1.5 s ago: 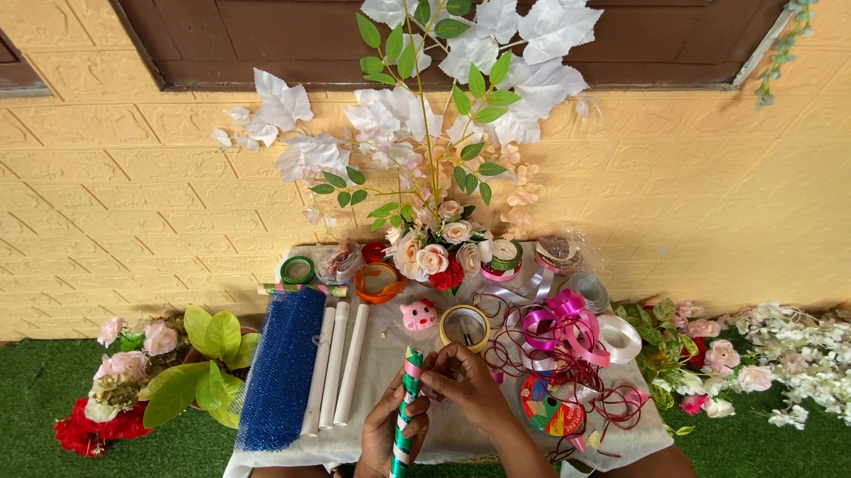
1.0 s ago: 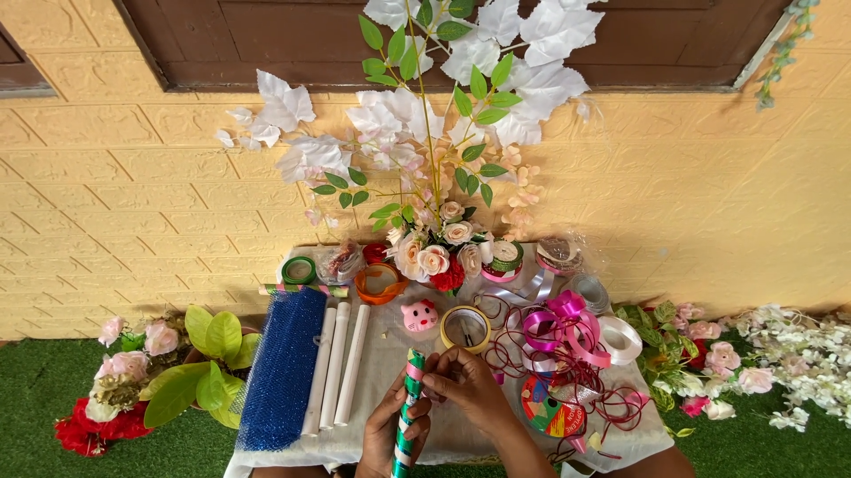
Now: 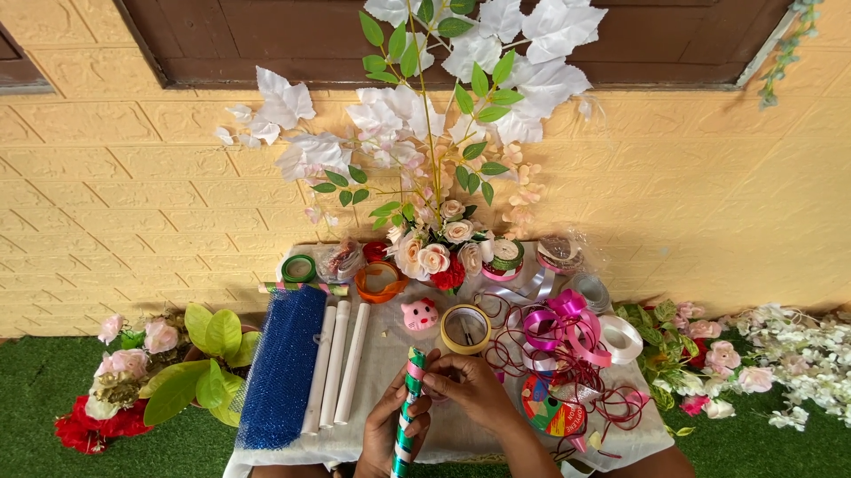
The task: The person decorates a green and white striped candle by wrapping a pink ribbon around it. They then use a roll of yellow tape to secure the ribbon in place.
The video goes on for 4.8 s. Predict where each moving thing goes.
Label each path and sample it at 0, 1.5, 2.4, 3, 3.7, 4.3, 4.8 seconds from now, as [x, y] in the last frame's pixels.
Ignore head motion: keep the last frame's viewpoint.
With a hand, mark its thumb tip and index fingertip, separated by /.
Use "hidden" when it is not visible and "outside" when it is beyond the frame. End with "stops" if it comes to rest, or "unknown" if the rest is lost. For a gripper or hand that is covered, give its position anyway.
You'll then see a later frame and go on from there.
green and white striped candle: [407, 413] [407, 413] [385, 389] [393, 384] [387, 386] [380, 389] [380, 389]
light pink ribbon: [419, 374] [419, 375] [444, 385] [447, 407] stops
yellow tape roll: [465, 328] [465, 328] [465, 328] [463, 331] [435, 331] [432, 353] [425, 356]
left hand: [406, 387]/[429, 354] [405, 388]/[429, 356] [385, 351]/[385, 335] [397, 349]/[390, 331] [400, 338]/[404, 325] [423, 382]/[413, 356] [420, 384]/[419, 368]
right hand: [424, 378]/[420, 375] [422, 379]/[419, 379] [459, 378]/[461, 379] [463, 357]/[459, 342] [450, 368]/[444, 353] [474, 369]/[476, 359] [460, 364]/[455, 344]

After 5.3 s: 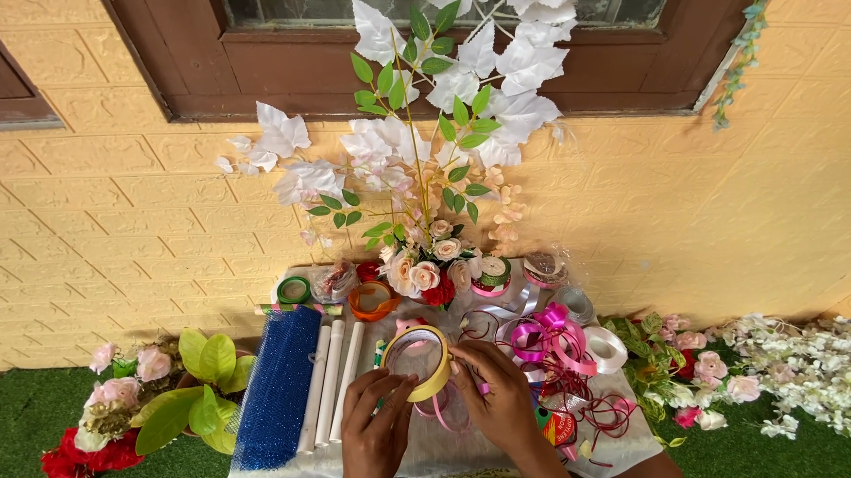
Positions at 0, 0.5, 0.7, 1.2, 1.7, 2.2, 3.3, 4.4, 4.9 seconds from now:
yellow tape roll: [416, 362] [414, 362] [411, 361] [411, 362] [410, 362] [410, 362] [411, 363] [405, 375] [400, 383]
left hand: [412, 394]/[414, 376] [412, 392]/[414, 376] [409, 391]/[412, 372] [408, 390]/[409, 370] [411, 390]/[412, 370] [408, 389]/[411, 369] [409, 388]/[410, 366] [416, 378]/[405, 383] [410, 379]/[397, 392]
right hand: [456, 368]/[451, 346] [453, 367]/[449, 354] [454, 366]/[448, 359] [450, 373]/[445, 354] [450, 365]/[450, 362] [446, 370]/[443, 355] [448, 373]/[451, 356] [426, 381]/[424, 379] [421, 390]/[415, 383]

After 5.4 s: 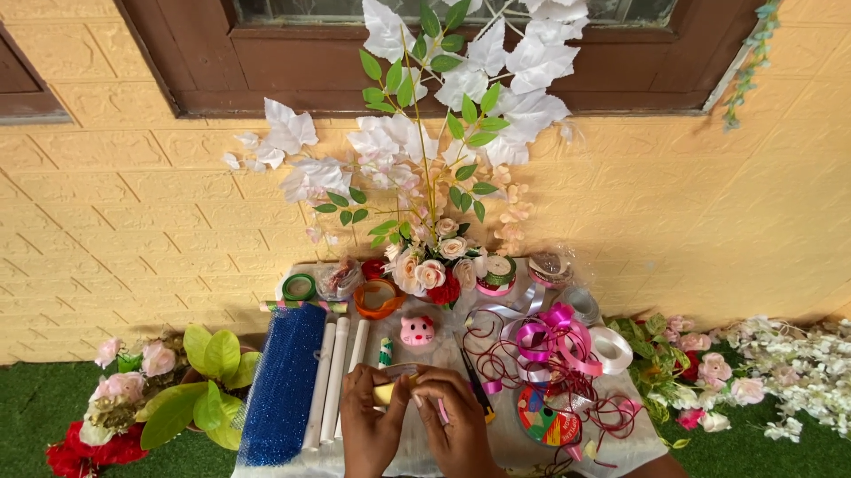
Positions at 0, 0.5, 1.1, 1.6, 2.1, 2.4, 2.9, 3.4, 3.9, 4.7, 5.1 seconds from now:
green and white striped candle: [386, 356] [386, 356] [386, 356] [386, 356] [378, 396] [382, 386] [387, 391] [393, 410] [400, 417] [406, 415] [410, 409]
light pink ribbon: [440, 409] [440, 409] [440, 409] [440, 409] [440, 409] [440, 409] [439, 402] [437, 386] [423, 382] [426, 375] [425, 371]
yellow tape roll: [398, 385] [396, 384] [398, 384] [424, 376] [492, 330] stops
small piece of yellow tape: hidden hidden [436, 374] [461, 314] [533, 295] [502, 314] [454, 343] [453, 335] [438, 342] [444, 340] [444, 338]
left hand: [405, 377]/[395, 390] [405, 378]/[393, 391] [398, 379]/[390, 389] [380, 365]/[407, 349] [391, 375]/[377, 353] [393, 366]/[374, 343] [396, 372]/[385, 347] [415, 374]/[404, 355] [420, 383]/[409, 363] [421, 384]/[411, 365] [427, 387]/[410, 364]
right hand: [423, 396]/[412, 391] [422, 394]/[414, 394] [444, 382]/[437, 376] [451, 375]/[470, 312] [512, 329]/[536, 296] [475, 349]/[492, 311] [440, 381]/[455, 341] [442, 372]/[455, 332] [426, 379]/[441, 339] [429, 369]/[447, 337] [427, 366]/[446, 336]

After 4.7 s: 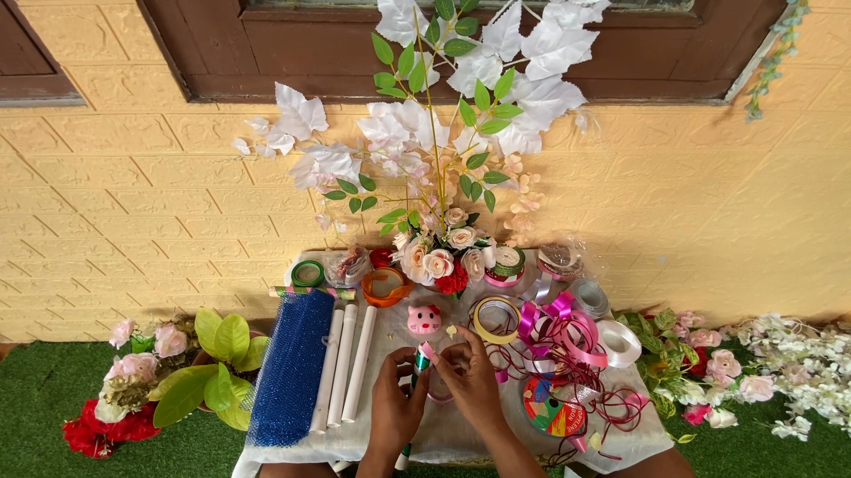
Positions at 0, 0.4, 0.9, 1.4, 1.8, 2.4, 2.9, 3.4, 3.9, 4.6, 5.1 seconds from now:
green and white striped candle: [412, 401] [416, 396] [417, 391] [419, 389] [420, 389] [416, 395] [415, 398] [417, 415] [416, 413] [414, 415] [409, 418]
small piece of yellow tape: [451, 329] [451, 327] [450, 326] [449, 327] [450, 327] [449, 326] [447, 328] [448, 330] [447, 335] [442, 339] [438, 341]
left hand: [427, 372]/[417, 353] [433, 375]/[417, 351] [433, 378]/[421, 353] [434, 379]/[424, 351] [434, 378]/[428, 352] [430, 376]/[425, 349] [429, 376]/[422, 349] [425, 373]/[422, 348] [415, 371]/[420, 349] [410, 374]/[421, 353] [407, 380]/[418, 359]
right hand: [435, 357]/[454, 326] [433, 354]/[453, 325] [436, 358]/[453, 324] [439, 359]/[451, 327] [438, 360]/[451, 326] [435, 361]/[450, 326] [437, 361]/[448, 329] [440, 362]/[451, 328] [437, 369]/[445, 332] [434, 372]/[439, 337] [432, 380]/[438, 339]

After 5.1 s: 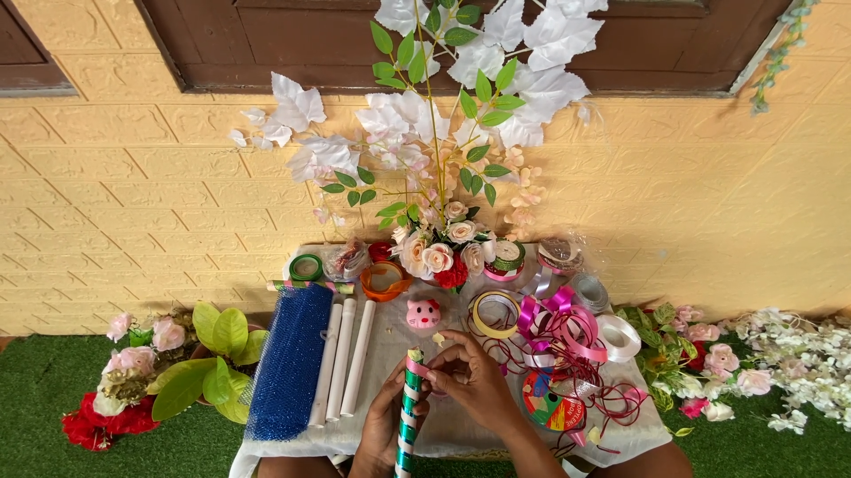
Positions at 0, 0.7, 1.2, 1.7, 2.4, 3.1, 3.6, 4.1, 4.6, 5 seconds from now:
light pink ribbon: [422, 370] [450, 377] [456, 383] stops
small piece of yellow tape: [437, 337] [466, 328] [448, 353] [452, 351] [449, 353] [448, 354] [443, 357] hidden hidden hidden
left hand: [406, 376]/[417, 354] [430, 384]/[427, 355] [437, 382]/[439, 363] stops
right hand: [431, 376]/[437, 335] [465, 351]/[468, 326] [450, 362]/[445, 347] [457, 352]/[454, 345] [445, 356]/[445, 353] [448, 357]/[453, 340] [446, 360]/[448, 358] [444, 361]/[445, 356] [446, 360]/[442, 356] [444, 359]/[437, 360]

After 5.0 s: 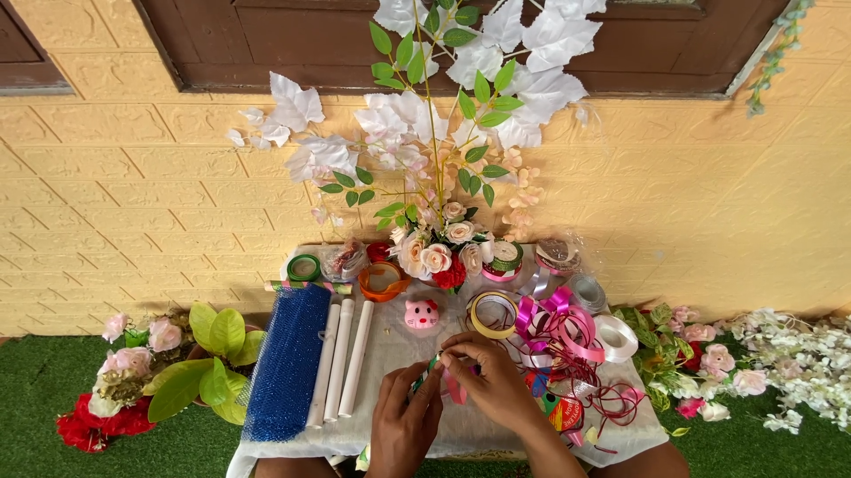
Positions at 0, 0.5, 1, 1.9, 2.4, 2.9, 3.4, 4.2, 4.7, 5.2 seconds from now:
light pink ribbon: [453, 386] [456, 387] [455, 388] [460, 388] [460, 391] [453, 384] [456, 377] [432, 370] [431, 365] [438, 370]
left hand: [435, 384]/[439, 364] [434, 382]/[440, 362] [437, 385]/[443, 364] [443, 384]/[441, 365] [443, 387]/[440, 370] [437, 386]/[427, 363] [434, 386]/[441, 365] [427, 381]/[421, 351] [426, 380]/[420, 348] [430, 385]/[424, 354]
right hand: [443, 358]/[436, 359] [444, 356]/[438, 357] [446, 356]/[443, 367] [446, 358]/[441, 363] [445, 364]/[440, 360] [441, 376]/[438, 368] [441, 382]/[440, 363] [438, 381]/[438, 367] [433, 370]/[436, 368] [437, 350]/[437, 352]

